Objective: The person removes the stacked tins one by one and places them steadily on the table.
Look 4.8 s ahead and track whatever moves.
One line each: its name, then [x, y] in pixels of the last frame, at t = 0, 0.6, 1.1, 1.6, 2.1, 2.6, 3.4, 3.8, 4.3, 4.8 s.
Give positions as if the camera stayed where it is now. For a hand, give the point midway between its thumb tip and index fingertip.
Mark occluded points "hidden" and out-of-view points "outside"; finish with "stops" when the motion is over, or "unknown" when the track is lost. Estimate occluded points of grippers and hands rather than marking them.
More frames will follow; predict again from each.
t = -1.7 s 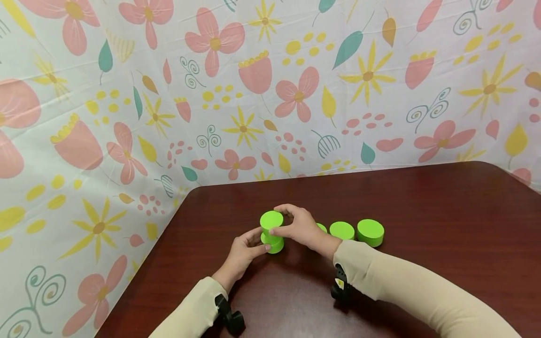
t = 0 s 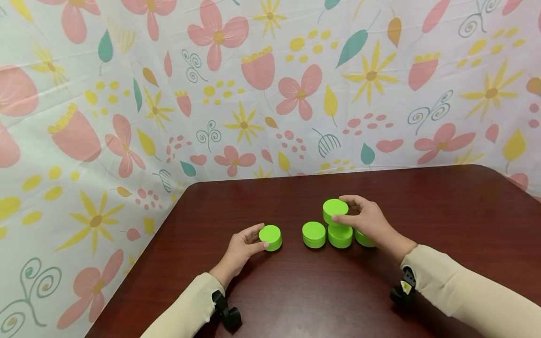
round green tin: [336, 211] [353, 212] [369, 214] [387, 216] [398, 221] [398, 227] [398, 232] stops
right hand: [344, 207] [362, 207] [379, 209] [399, 211] [409, 216] [408, 222] [406, 228] stops

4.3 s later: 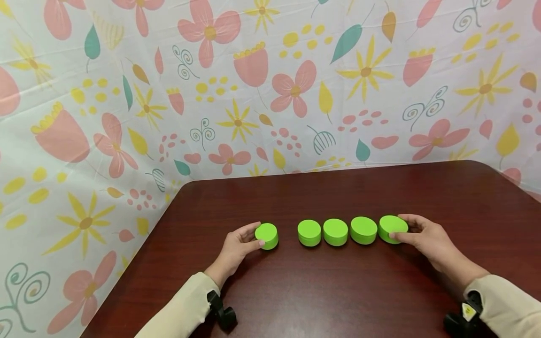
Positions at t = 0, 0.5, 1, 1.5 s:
round green tin: [267, 236] [274, 233] [279, 232] [280, 234]
left hand: [271, 233] [279, 229] [284, 229] [286, 230]

